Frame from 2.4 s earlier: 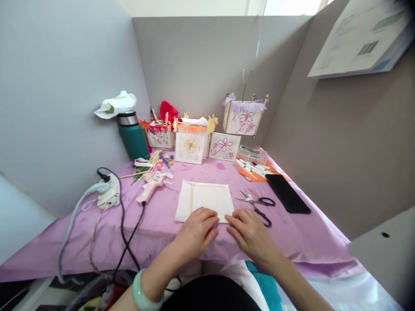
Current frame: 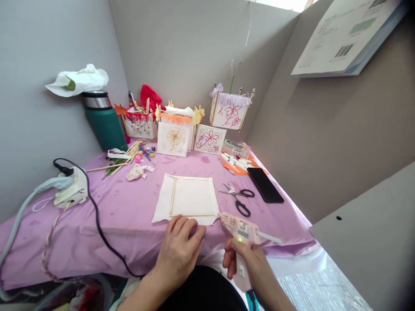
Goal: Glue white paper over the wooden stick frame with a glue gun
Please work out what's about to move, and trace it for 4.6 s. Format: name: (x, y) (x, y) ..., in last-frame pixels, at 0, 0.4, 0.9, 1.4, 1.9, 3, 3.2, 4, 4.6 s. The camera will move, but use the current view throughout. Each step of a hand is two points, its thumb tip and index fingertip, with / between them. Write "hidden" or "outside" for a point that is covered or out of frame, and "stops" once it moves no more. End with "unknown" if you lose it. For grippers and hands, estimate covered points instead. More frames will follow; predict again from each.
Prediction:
pink hot glue gun: (242, 232) (242, 231) (236, 230) (227, 231) (217, 230) (193, 228) (189, 228) (197, 229) (186, 224)
left hand: (199, 236)/(207, 228) (197, 239)/(205, 229) (195, 242)/(205, 231) (193, 243)/(203, 233) (191, 246)/(201, 235) (186, 251)/(192, 249) (180, 254)/(189, 250) (177, 255)/(187, 246) (175, 258)/(184, 252)
right hand: (231, 235)/(226, 250) (230, 236)/(228, 253) (224, 236)/(224, 256) (217, 238)/(217, 265) (207, 238)/(209, 267) (186, 240)/(190, 272) (181, 240)/(186, 271) (188, 239)/(192, 270) (179, 234)/(184, 267)

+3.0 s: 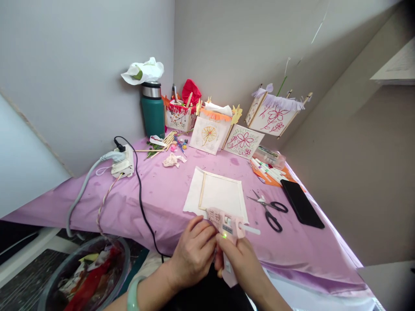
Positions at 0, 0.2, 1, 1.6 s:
left hand: (213, 245)/(219, 245) (208, 246)/(217, 245) (205, 247)/(217, 241) (205, 248)/(215, 246)
right hand: (216, 235)/(219, 267) (212, 233)/(215, 264) (219, 235)/(220, 266) (212, 227)/(214, 260)

